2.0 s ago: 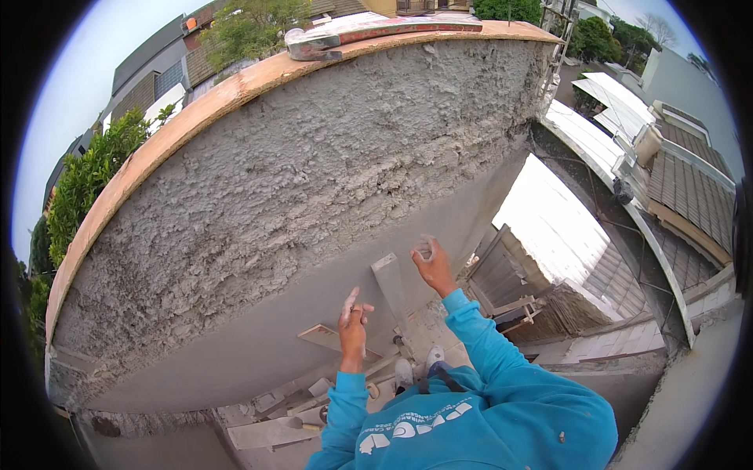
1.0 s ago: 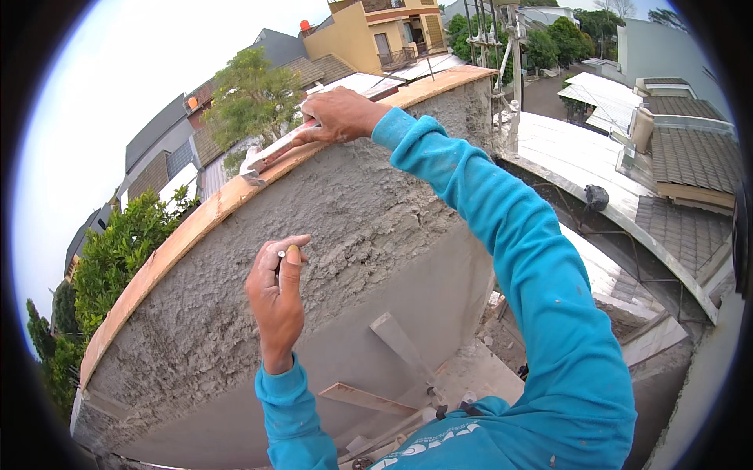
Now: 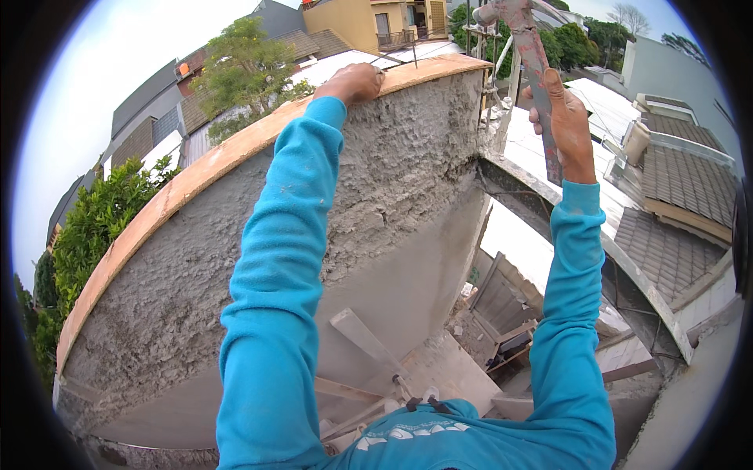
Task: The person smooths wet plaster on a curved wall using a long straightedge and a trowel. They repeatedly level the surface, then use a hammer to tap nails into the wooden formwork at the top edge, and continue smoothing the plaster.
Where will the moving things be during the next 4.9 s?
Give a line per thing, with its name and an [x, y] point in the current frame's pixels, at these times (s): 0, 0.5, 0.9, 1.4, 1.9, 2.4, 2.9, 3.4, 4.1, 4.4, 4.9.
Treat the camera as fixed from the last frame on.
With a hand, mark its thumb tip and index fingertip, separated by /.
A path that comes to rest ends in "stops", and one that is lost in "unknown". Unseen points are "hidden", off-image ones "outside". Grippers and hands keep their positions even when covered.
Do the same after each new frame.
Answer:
claw hammer with worn red paint: [535, 65] [507, 52] [450, 28] hidden hidden hidden hidden hidden hidden [476, 35] [515, 116]
right hand: [551, 71]/[528, 96] [471, 23]/outside [454, 10]/outside unknown

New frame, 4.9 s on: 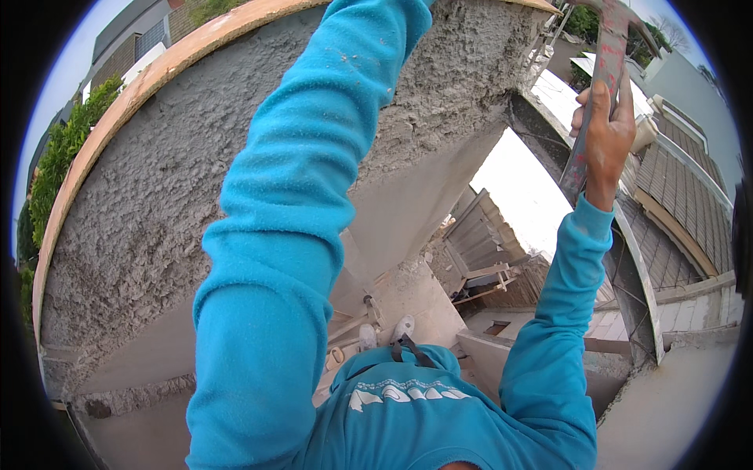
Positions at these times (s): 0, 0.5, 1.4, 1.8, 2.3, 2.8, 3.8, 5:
claw hammer with worn red paint: [605, 76] [471, 332] [439, 326] [466, 348] [465, 331] [417, 267] [261, 379] [136, 386]
long grey metal straightedge: [356, 264] [356, 264] [356, 264] [356, 264] [355, 269] [332, 298] [212, 357] [127, 309]
left hand: outside [437, 151]/[462, 129] [333, 281]/[324, 279] [372, 234]/[337, 243] [369, 259]/[343, 261] [353, 300]/[303, 286] [172, 387]/[108, 327] [219, 364]/[208, 366]
right hand: [595, 82]/[601, 71] [462, 336]/[465, 336] [438, 337]/[442, 330] [462, 359]/[468, 353] [462, 344]/[469, 342] [407, 287]/[411, 276] [205, 336]/[209, 332] [93, 354]/[101, 356]

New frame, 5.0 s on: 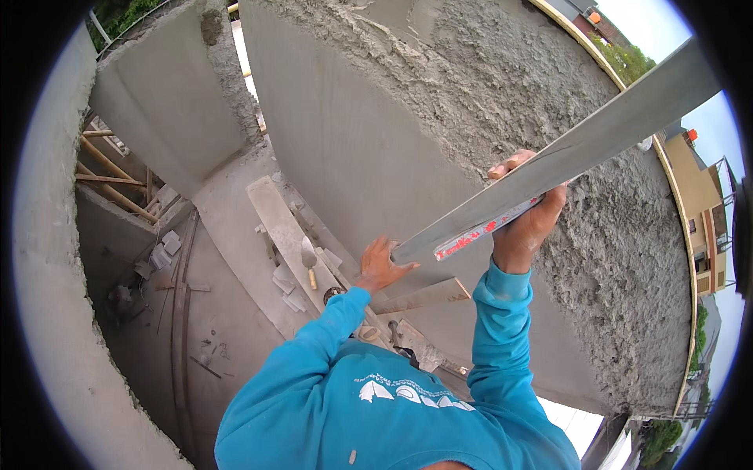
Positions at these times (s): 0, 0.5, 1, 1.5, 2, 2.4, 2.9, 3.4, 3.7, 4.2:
claw hammer with worn red paint: [494, 226] [526, 143] [515, 66] [508, 51] [472, 54] [392, 94] [419, 103] [416, 257] [433, 317] [442, 336]
long grey metal straightedge: [529, 182] [391, 150] [241, 179] [231, 200] [232, 204] [237, 210] [238, 210] [294, 139] [312, 130] [332, 136]
left hand: [416, 263]/[400, 242] [370, 225]/[356, 218] [318, 231]/[304, 226] [312, 239]/[300, 237] [314, 243]/[302, 240] [315, 247]/[303, 242] [315, 245]/[303, 240] [328, 191]/[314, 184] [332, 164]/[315, 160] [343, 149]/[321, 156]
right hand: [568, 174]/[531, 161] [494, 138]/[499, 135] [459, 62]/[470, 62] [457, 58]/[458, 63] [434, 72]/[443, 74] [402, 117]/[412, 111] [417, 124]/[426, 123] [409, 272]/[414, 276] [424, 330]/[428, 335] [435, 351]/[439, 358]

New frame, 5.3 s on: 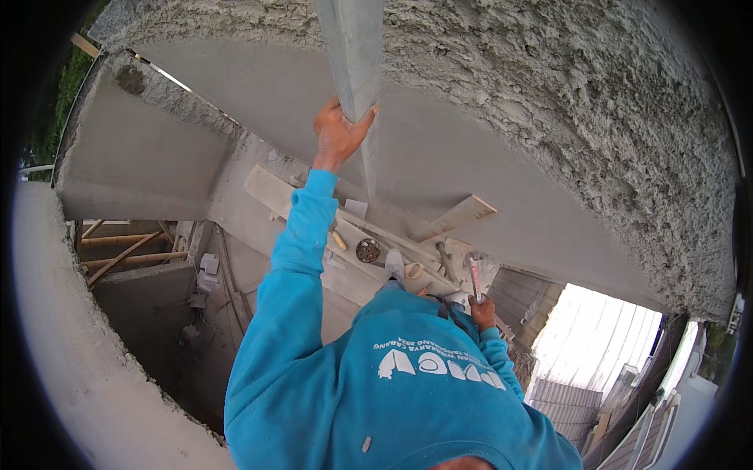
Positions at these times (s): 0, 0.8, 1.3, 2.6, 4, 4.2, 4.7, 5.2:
claw hammer with worn red paint: [475, 282] [472, 297] [469, 296] [376, 174] [387, 173] [384, 178] [410, 210] [451, 264]
long grey metal straightedge: [359, 82] [375, 85] [371, 88] [345, 102] [292, 79] [274, 79] [300, 77] [330, 43]
left hand: [376, 110]/[363, 101] [402, 106]/[383, 92] [398, 105]/[381, 91] [382, 98]/[359, 104] [383, 162]/[363, 160] [379, 161]/[364, 160] [388, 158]/[371, 154] [389, 158]/[375, 150]
right hand: [469, 296]/[473, 302] [462, 310]/[466, 313] [461, 310]/[465, 312] [384, 153]/[361, 155] [376, 163]/[368, 161] [378, 165]/[367, 163] [407, 201]/[398, 202] [449, 250]/[442, 250]

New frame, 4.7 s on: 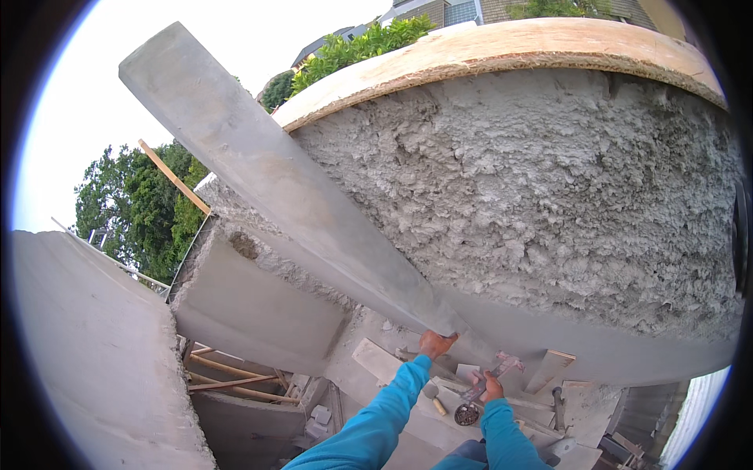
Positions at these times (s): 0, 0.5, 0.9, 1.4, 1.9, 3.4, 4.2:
claw hammer with worn red paint: [491, 376] [536, 419] [545, 418] [542, 425] [545, 426] [541, 433] [538, 436]
long grey metal straightedge: [371, 273] [386, 238] [406, 236] [417, 241] [427, 242] [442, 247] [426, 280]
right hand: [487, 369]/[479, 370] [532, 406]/[527, 407] [540, 405]/[536, 406] [535, 415]/[532, 416] [536, 420]/[534, 420] [532, 432]/[531, 433] [528, 436]/[526, 436]

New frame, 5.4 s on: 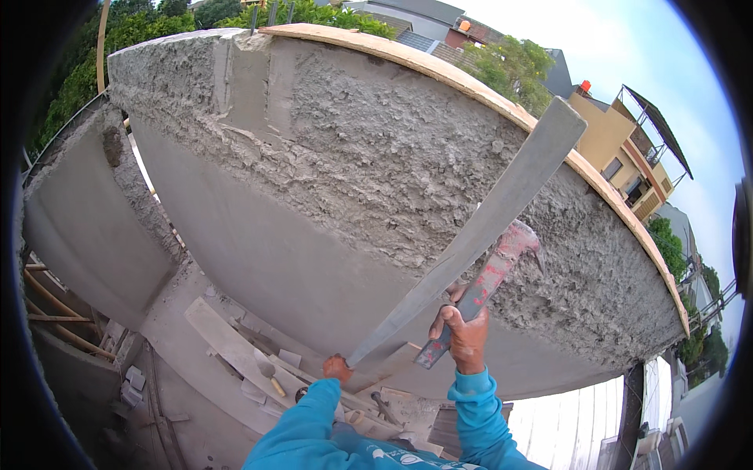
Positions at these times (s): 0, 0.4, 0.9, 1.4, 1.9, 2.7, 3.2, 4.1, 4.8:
claw hammer with worn red paint: [476, 296] [437, 332] [379, 353] [402, 389] [448, 412] [449, 406] [440, 388] [429, 403] [425, 393]
long grey metal straightedge: [435, 282] [422, 320] [349, 361] [374, 345] stops
left hand: [355, 369]/[342, 362] [336, 374]/[330, 369] [350, 378]/[329, 340] [373, 359]/[359, 342] [372, 336]/[348, 312] [328, 362]/[320, 350] [306, 237]/[307, 216] [450, 30]/[448, 25] [443, 45]/[438, 40]
right hand: [444, 308]/[452, 295] [403, 338]/[420, 325] [352, 376]/[365, 361] [385, 401]/[396, 398] [420, 421]/[434, 415] [434, 419]/[440, 417] [428, 408]/[432, 408] [419, 419]/[421, 423] [418, 411]/[419, 416]

